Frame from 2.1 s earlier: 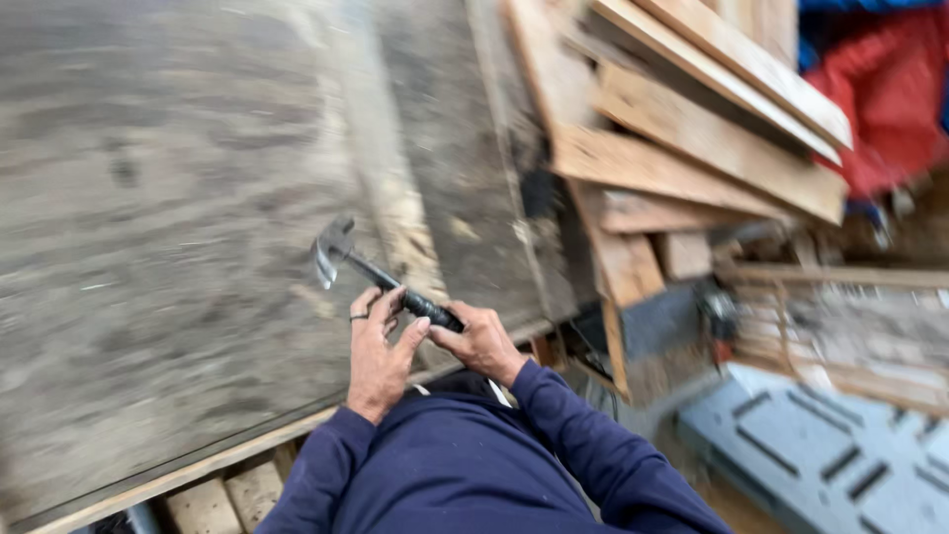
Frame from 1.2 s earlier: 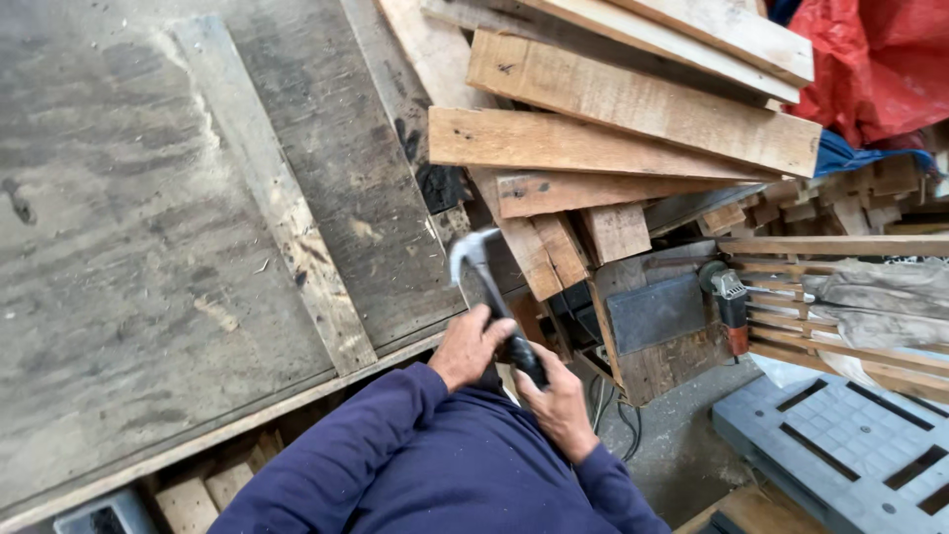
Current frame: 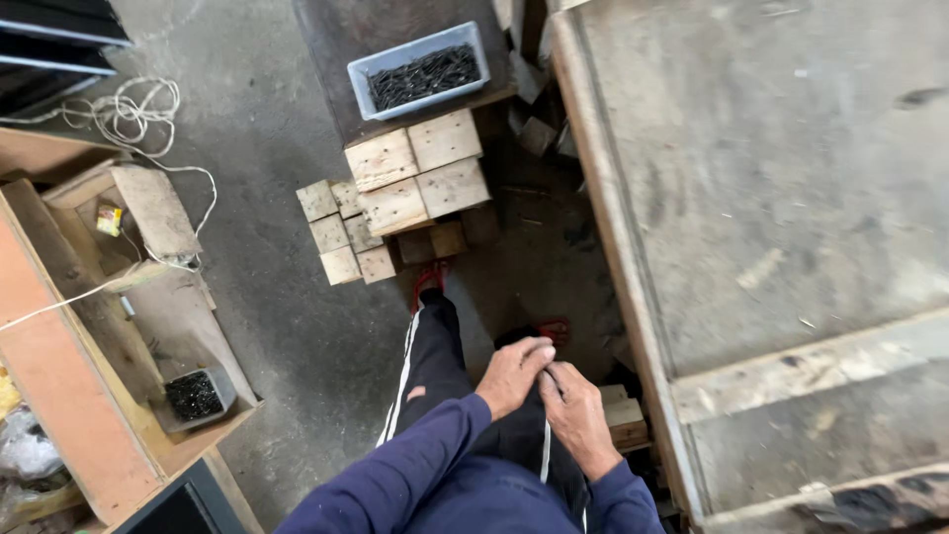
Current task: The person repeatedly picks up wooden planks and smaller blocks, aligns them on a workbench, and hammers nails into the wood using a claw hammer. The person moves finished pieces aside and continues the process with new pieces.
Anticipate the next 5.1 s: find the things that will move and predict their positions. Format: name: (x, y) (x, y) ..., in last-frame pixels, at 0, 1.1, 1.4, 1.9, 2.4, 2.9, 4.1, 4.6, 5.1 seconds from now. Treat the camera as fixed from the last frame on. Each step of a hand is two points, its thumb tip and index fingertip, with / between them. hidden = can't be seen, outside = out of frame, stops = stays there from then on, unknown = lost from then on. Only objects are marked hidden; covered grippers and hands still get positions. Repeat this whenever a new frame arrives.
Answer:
dark gray-brown wooden block: (415, 248) hidden hidden (429, 287) (691, 225) (702, 233) (695, 238) (695, 238) (676, 223)
yellowish wooden block: (448, 239) (450, 245) (450, 246) (475, 289) (694, 303) (701, 313) (682, 372) (701, 393) (695, 372)
gray wooden block: (480, 225) (479, 236) (479, 238) (522, 276) (731, 381) (725, 366) (727, 499) (728, 517) (742, 530)
left hand: (549, 348)/(546, 336) (400, 250)/(405, 254) (411, 242)/(413, 241) (415, 302)/(407, 294) (679, 220)/(661, 181) (629, 293)/(730, 266) (627, 369)/(724, 358) (634, 400)/(769, 366) (627, 234)/(732, 213)
right hand: (543, 374)/(542, 366) (510, 201)/(516, 206) (490, 211)/(489, 218) (549, 271)/(554, 264) (710, 395)/(702, 399) (663, 374)/(783, 367) (679, 516)/(774, 512) outside/(787, 533) (636, 395)/(734, 385)

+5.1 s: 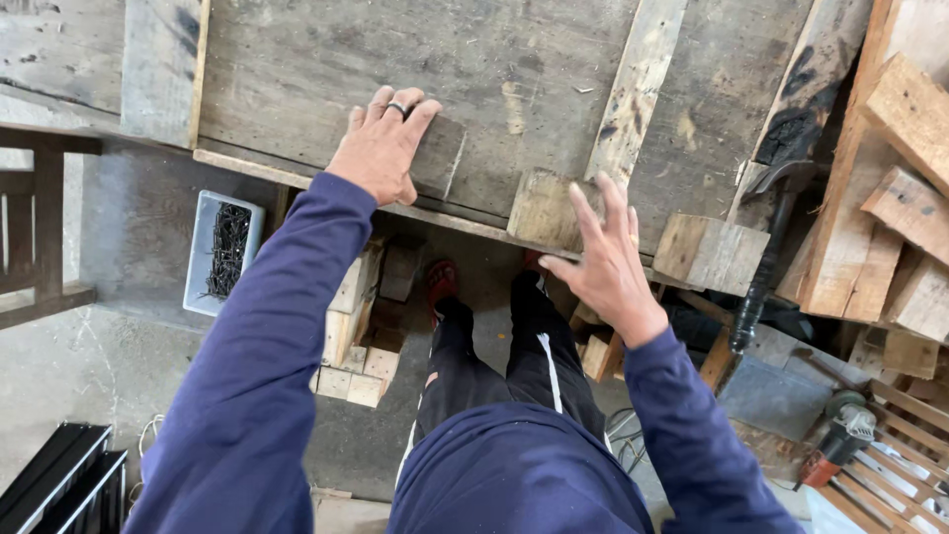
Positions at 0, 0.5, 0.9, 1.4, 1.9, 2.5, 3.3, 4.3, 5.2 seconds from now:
dark gray-brown wooden block: (415, 153) (433, 162) (431, 159) (437, 182) (428, 178) (451, 205) stops
gray wooden block: (712, 254) (712, 254) (712, 254) (712, 254) (712, 254) (710, 260) (695, 269) stops
light brown wooden plank: outside outside outside outside outside outside outside outside (634, 145)
left hand: (409, 192)/(437, 98) (467, 158)/(381, 139) (457, 215)/(434, 93) (430, 223)/(470, 140) (414, 220)/(458, 139) (565, 280)/(601, 192) (876, 251)/(924, 174) (600, 8)/outside (585, 140)/(589, 113)
right hand: (547, 267)/(576, 191) (536, 251)/(566, 170) (535, 252)/(563, 171) (537, 253)/(562, 170) (539, 253)/(561, 169) (666, 271)/(739, 243) outside outside (859, 189)/(863, 180)

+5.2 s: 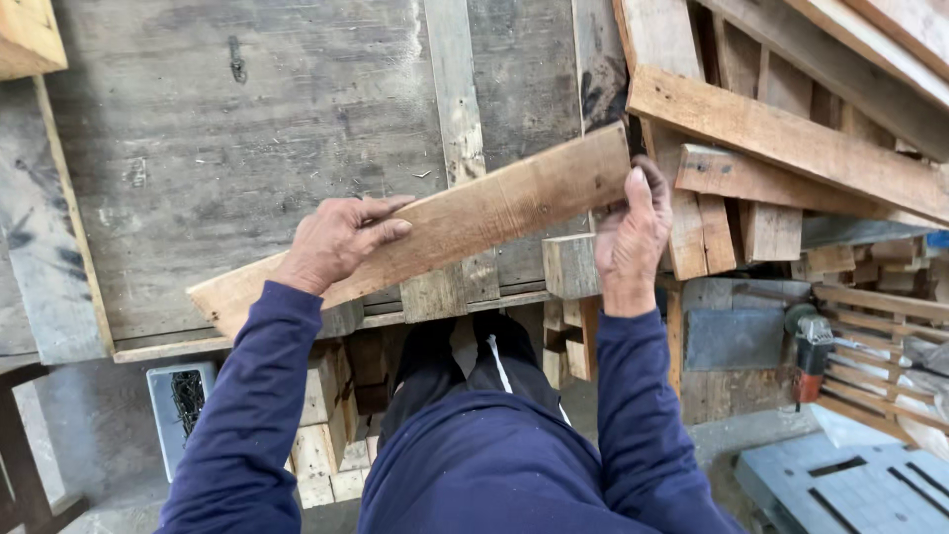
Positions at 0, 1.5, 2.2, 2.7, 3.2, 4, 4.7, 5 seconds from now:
gray wooden block: (572, 266) (588, 295) (594, 293) (555, 279) hidden hidden hidden hidden
light brown wooden plank: (423, 234) (415, 286) (404, 279) (438, 199) stops
left hand: (408, 229)/(410, 201) (556, 302)/(566, 238) (574, 296)/(580, 226) (512, 388)/(506, 367) (286, 449)/(276, 437) (192, 430)/(190, 427) (181, 463)/(183, 431) (174, 452)/(177, 439)
right hand: (640, 177)/(645, 166) (574, 302)/(590, 226) (577, 293)/(601, 224) (533, 370)/(523, 360) (274, 445)/(268, 443) (208, 411)/(188, 411) (177, 401)/(166, 403) (204, 406)/(186, 395)

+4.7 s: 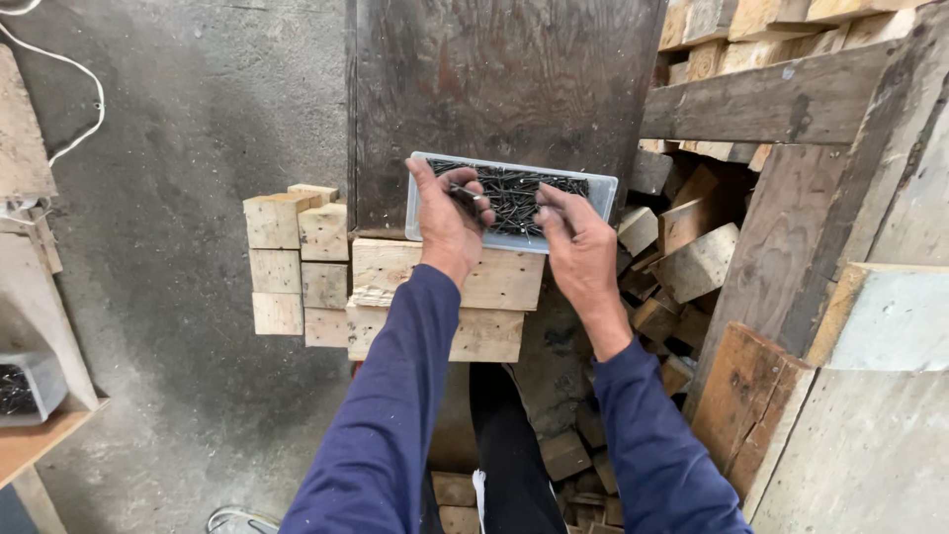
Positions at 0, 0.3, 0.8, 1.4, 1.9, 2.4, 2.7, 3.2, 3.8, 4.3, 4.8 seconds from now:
handful of dark nails: (464, 196) (455, 217) (469, 213) (472, 227) (468, 232) (520, 242) (510, 387) outside outside outside outside
left hand: (411, 152)/(467, 170) (438, 154)/(464, 174) (440, 157)/(470, 169) (454, 157)/(470, 176) (441, 159)/(472, 177) (503, 189)/(526, 214) (531, 330)/(551, 339) outside outside outside outside
right hand: (540, 213)/(537, 187) (494, 203)/(518, 177) (529, 206)/(536, 201) (557, 205)/(553, 190) (523, 199)/(528, 196) (545, 249)/(544, 236) (584, 421)/(591, 410) outside outside outside outside

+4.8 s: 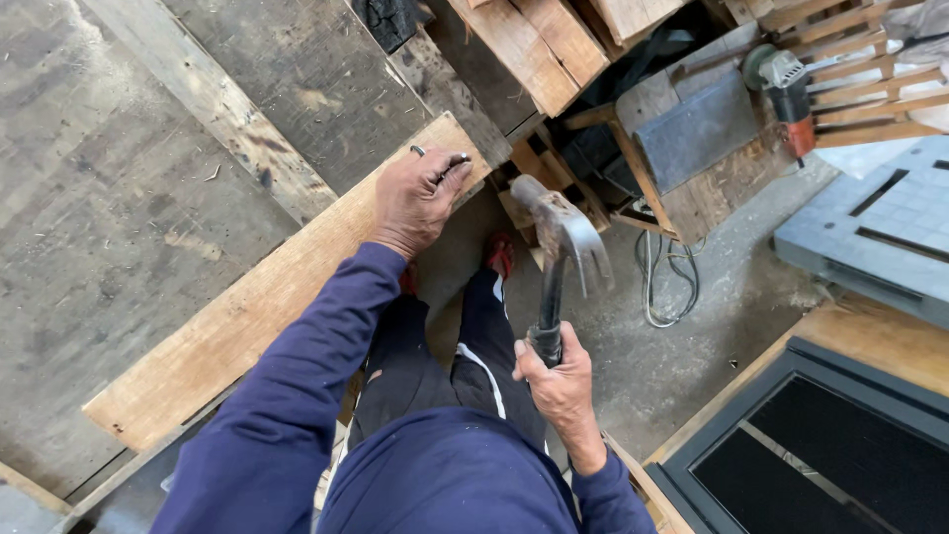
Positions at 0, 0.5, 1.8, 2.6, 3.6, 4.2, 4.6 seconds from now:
claw hammer with black grip: (553, 289) (554, 259) (522, 311) (463, 329) (637, 189) (528, 245) (552, 232)
handful of dark nails: (448, 168) (451, 173) hidden hidden (347, 127) (327, 122) (323, 136)
left hand: (468, 165)/(463, 160) (469, 174)/(467, 168) (422, 139)/(397, 151) (431, 140)/(402, 152) (349, 110)/(337, 105) (329, 101)/(327, 108) (324, 110)/(325, 116)
right hand: (517, 345)/(530, 344) (540, 313)/(546, 309) (488, 351)/(488, 375) (449, 349)/(436, 363) (568, 250)/(584, 255) (537, 258)/(548, 267) (546, 272)/(554, 266)

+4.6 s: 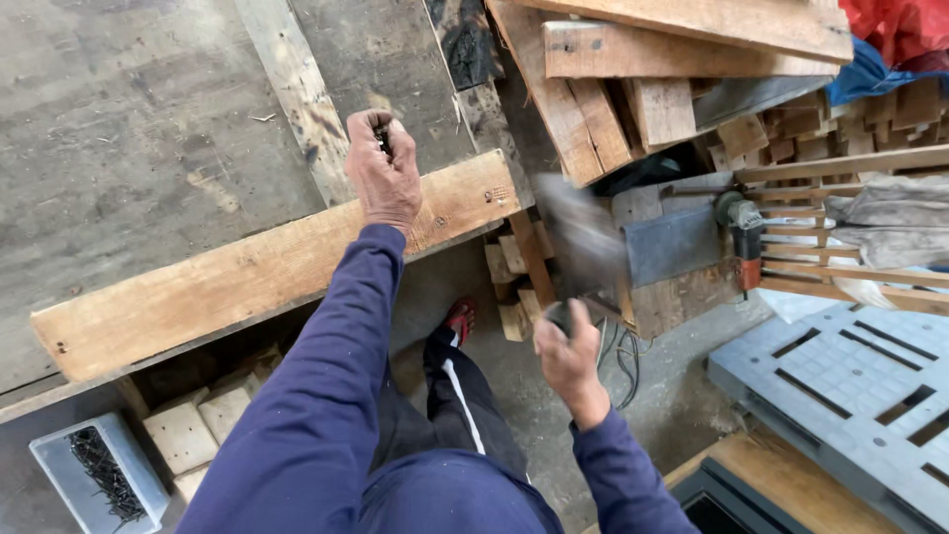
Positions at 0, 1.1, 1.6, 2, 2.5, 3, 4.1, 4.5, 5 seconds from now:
claw hammer with black grip: (571, 282) (518, 263) (518, 269) (520, 270) (525, 280) (519, 270) (716, 273) (555, 225) (532, 258)
handful of dark nails: (384, 141) (411, 205) (412, 221) (421, 219) (435, 183) (444, 190) (369, 166) stops
left hand: (395, 121)/(392, 125) (408, 176)/(416, 170) (409, 178)/(422, 177) (424, 175)/(433, 181) (456, 183)/(450, 176) (460, 189)/(456, 186) (377, 141)/(380, 152) (378, 144)/(383, 154) (383, 143)/(388, 148)
right hand: (542, 319)/(547, 317) (514, 299)/(515, 307) (513, 302)/(516, 314) (510, 309)/(512, 316) (518, 321)/(522, 330) (526, 320)/(530, 330) (678, 304)/(641, 268) (561, 280)/(552, 287) (521, 298)/(519, 308)

